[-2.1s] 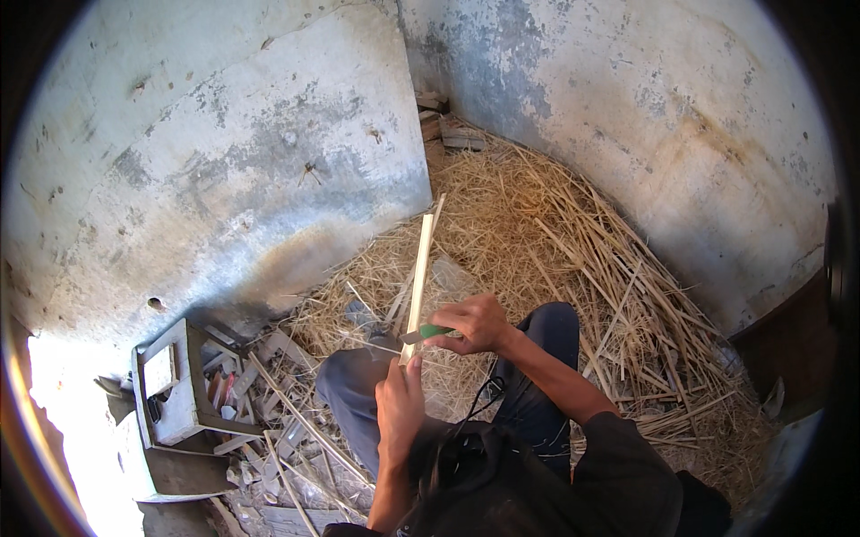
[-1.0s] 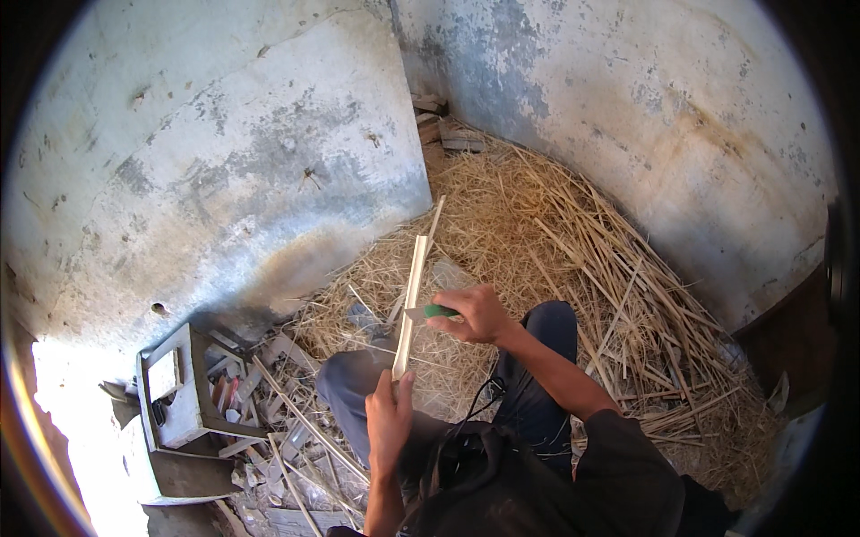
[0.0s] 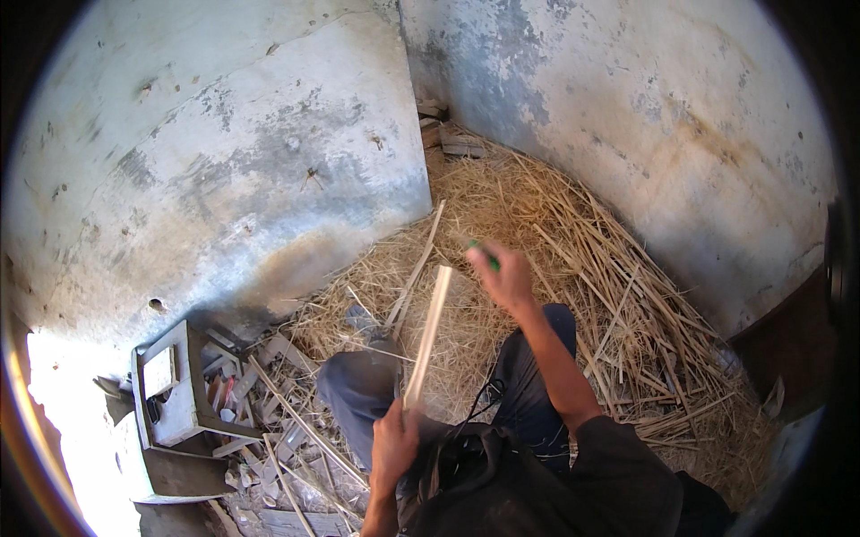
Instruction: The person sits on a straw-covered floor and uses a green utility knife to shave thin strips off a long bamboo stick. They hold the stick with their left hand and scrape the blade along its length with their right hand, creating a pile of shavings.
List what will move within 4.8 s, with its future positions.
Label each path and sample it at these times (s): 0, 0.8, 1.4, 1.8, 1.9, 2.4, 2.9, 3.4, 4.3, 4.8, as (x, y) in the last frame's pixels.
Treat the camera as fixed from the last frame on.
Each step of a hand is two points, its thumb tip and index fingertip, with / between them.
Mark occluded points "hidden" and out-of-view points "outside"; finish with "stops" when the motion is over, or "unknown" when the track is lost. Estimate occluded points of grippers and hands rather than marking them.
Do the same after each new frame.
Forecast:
long bamboo stick: (427, 341) (426, 361) (424, 334) (417, 336) (415, 335) (430, 355) (412, 331) (416, 319) (411, 338) (420, 334)
green utility knife: (485, 255) (473, 274) (451, 306) (441, 320) (439, 320) (481, 259) (440, 316) (432, 327) (432, 325) (444, 303)
left hand: (420, 407)/(410, 414) (428, 380)/(416, 373) (422, 346)/(432, 359) (413, 342)/(424, 367) (412, 343)/(422, 369) (421, 374)/(424, 402) (409, 356)/(418, 375) (414, 350)/(420, 365) (409, 355)/(417, 371) (417, 359)/(422, 373)
right hand: (469, 253)/(476, 255) (450, 295)/(446, 276) (442, 319)/(442, 300) (434, 333)/(431, 313) (433, 332)/(431, 312) (465, 268)/(469, 264) (434, 325)/(439, 312) (429, 340)/(436, 321) (427, 338)/(435, 323) (438, 315)/(446, 301)

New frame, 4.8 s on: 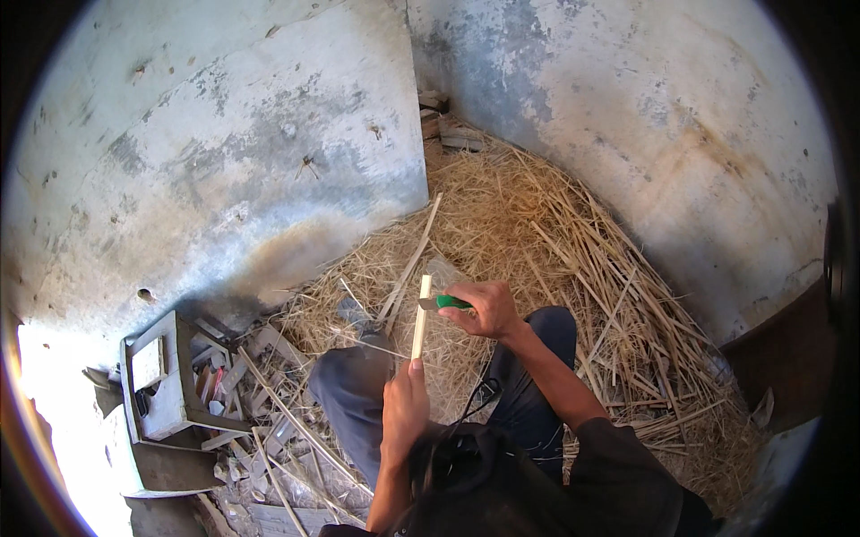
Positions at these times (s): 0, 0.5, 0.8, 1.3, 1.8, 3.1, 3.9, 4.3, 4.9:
long bamboo stick: (419, 333) (425, 339) (430, 336) (424, 367) (422, 307) (418, 280) (414, 284) (415, 296) (412, 280)
green utility knife: (446, 302) (458, 279) (470, 277) (485, 264) (450, 301) (429, 335) (428, 329) (461, 257) (427, 329)
left hand: (415, 360)/(420, 374) (422, 364)/(421, 375) (419, 359)/(422, 364) (411, 415)/(412, 414) (403, 372)/(411, 385) (400, 351)/(416, 374) (397, 360)/(416, 388) (402, 377)/(414, 399) (401, 353)/(410, 375)
right hand: (439, 315)/(448, 300) (458, 282)/(446, 287) (448, 288)/(441, 290) (460, 271)/(451, 275) (446, 309)/(441, 300) (427, 349)/(430, 330) (425, 342)/(432, 321) (457, 283)/(465, 278) (424, 344)/(429, 324)

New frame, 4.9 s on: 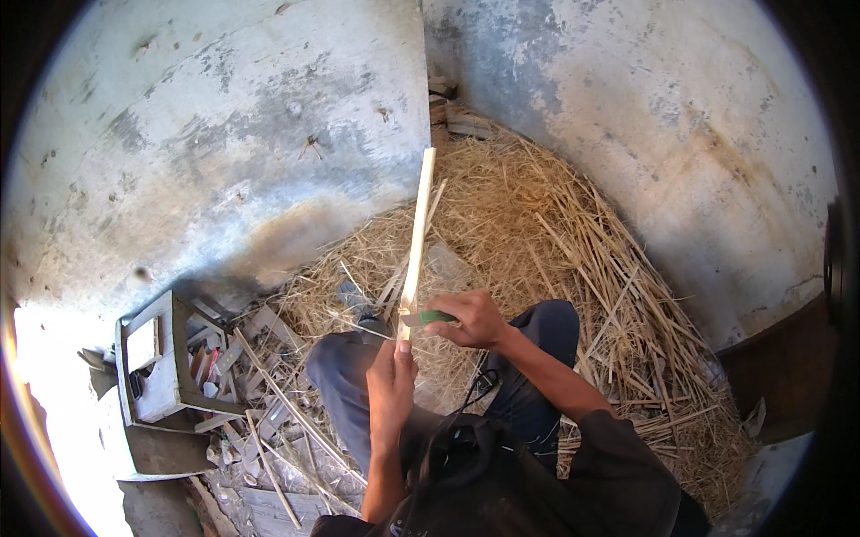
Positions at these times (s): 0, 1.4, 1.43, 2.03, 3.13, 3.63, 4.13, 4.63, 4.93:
long bamboo stick: (415, 266) (417, 265) (416, 264) (409, 278) (404, 286) (408, 284) (418, 282) stops
green utility knife: (429, 317) (427, 325) (427, 325) (426, 322) (456, 253) (440, 296) (427, 311) stops
left hand: (401, 341)/(410, 364) (404, 344)/(413, 363) (403, 344)/(413, 363) (395, 351)/(408, 376) (389, 351)/(392, 368) (395, 349)/(393, 359) (400, 351)/(403, 347) (404, 354)/(402, 343) (404, 356)/(405, 351)
right hand: (425, 332)/(430, 312) (423, 339)/(427, 320) (423, 339)/(427, 320) (422, 335)/(431, 316) (436, 299)/(452, 237) (437, 306)/(433, 288) (424, 321)/(429, 309) (426, 319)/(433, 305) (426, 318)/(435, 303)

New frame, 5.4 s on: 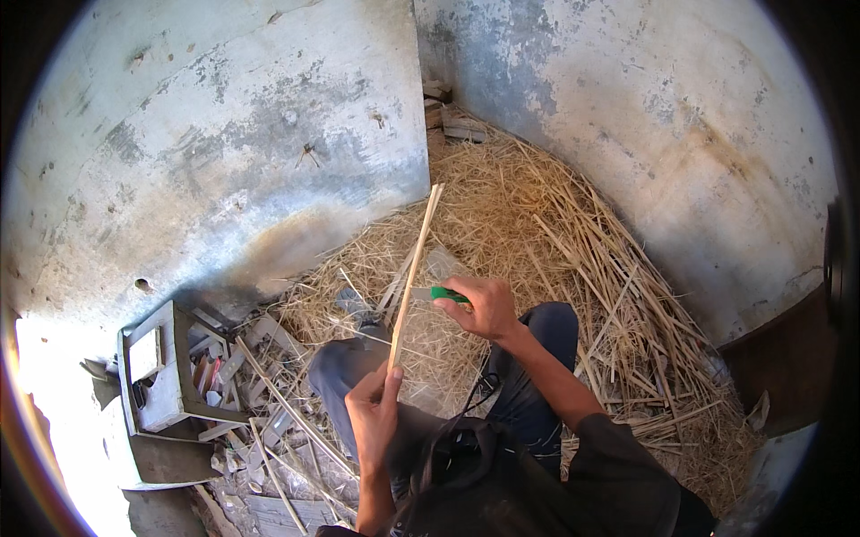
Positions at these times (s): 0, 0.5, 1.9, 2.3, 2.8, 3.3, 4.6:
long bamboo stick: (407, 293) (420, 294) (399, 320) (414, 300) (416, 296) (414, 340) (417, 292)
green utility knife: (442, 294) (439, 312) (463, 272) (430, 320) (433, 311) (469, 254) (431, 315)
left hand: (397, 370)/(393, 360) (411, 364)/(391, 349) (388, 402)/(376, 386) (400, 383)/(398, 370) (399, 386)/(397, 373) (399, 421)/(394, 408) (403, 374)/(406, 387)
right hand: (435, 302)/(444, 287) (431, 324)/(438, 305) (454, 276)/(455, 274) (424, 333)/(428, 317) (429, 317)/(435, 300) (469, 248)/(474, 250) (426, 328)/(434, 309)

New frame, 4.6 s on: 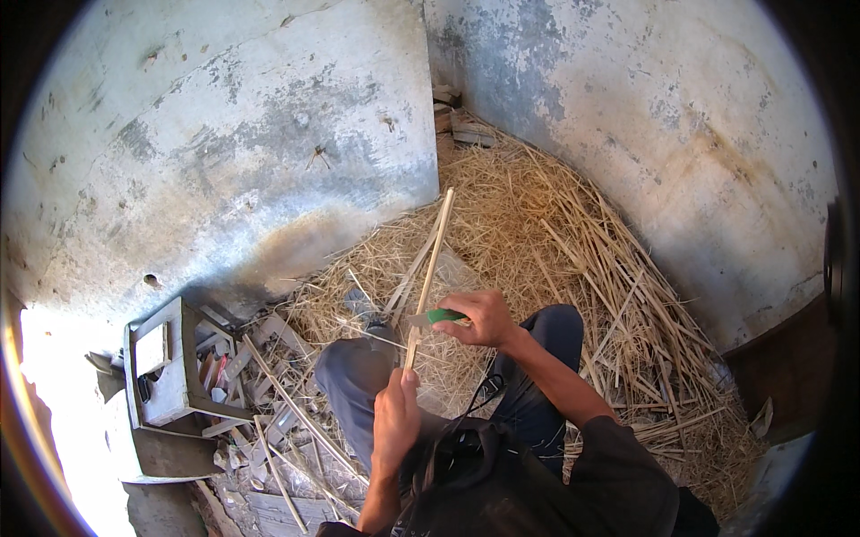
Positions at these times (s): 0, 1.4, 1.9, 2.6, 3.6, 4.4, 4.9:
long bamboo stick: (425, 293) (411, 334) (440, 336) (432, 288) (424, 283) stops
green utility knife: (438, 315) (509, 227) (491, 263) (454, 300) (446, 315) (448, 318) (440, 324)
left hand: (409, 373)/(412, 386) (390, 412)/(396, 424) (416, 380)/(432, 402) (415, 353)/(427, 367) (409, 355)/(417, 382) stops
right hand: (433, 328)/(441, 310) (513, 230)/(503, 243) (468, 272)/(461, 272) (448, 309)/(451, 299) (439, 327)/(445, 305) stops

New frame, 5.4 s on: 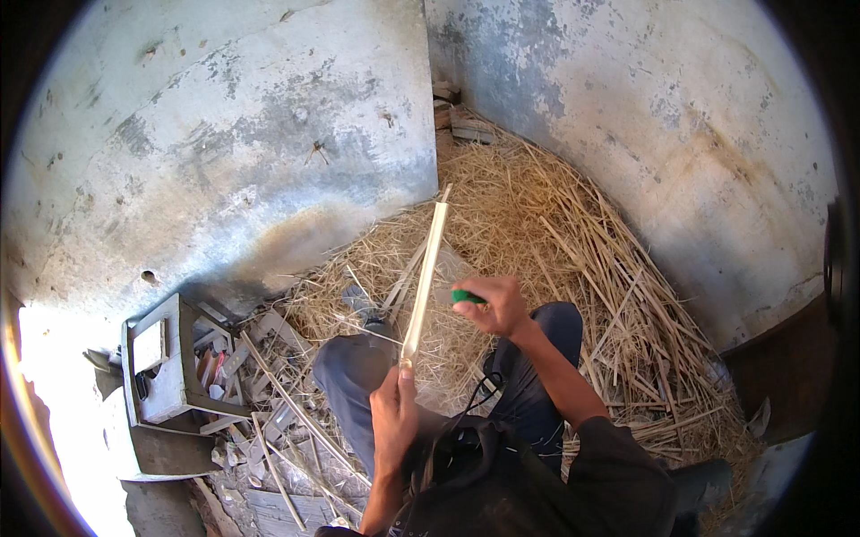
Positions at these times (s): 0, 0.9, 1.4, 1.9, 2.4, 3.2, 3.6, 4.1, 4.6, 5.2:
long bamboo stick: (422, 295) (428, 298) (419, 316) (416, 290) (462, 347) (417, 292) (417, 292) (476, 351) (409, 292) (421, 286)
green utility knife: (462, 297) (445, 310) (465, 289) (430, 327) (511, 229) (434, 328) (432, 326) (502, 235) (457, 294) (436, 325)
left hand: (405, 370)/(410, 387) (410, 376)/(413, 389) (400, 387)/(403, 398) (405, 367)/(417, 389) (427, 413)/(433, 421) (402, 369)/(416, 391) (403, 370)/(415, 388) (434, 411)/(438, 411) (397, 366)/(401, 381) (410, 362)/(410, 377)
right hand: (453, 306)/(455, 290) (439, 317)/(444, 296) (453, 296)/(456, 284) (427, 340)/(434, 322) (507, 234)/(499, 238) (428, 341)/(434, 322) (428, 338)/(435, 320) (495, 233)/(490, 243) (448, 304)/(449, 290) (431, 338)/(434, 319)

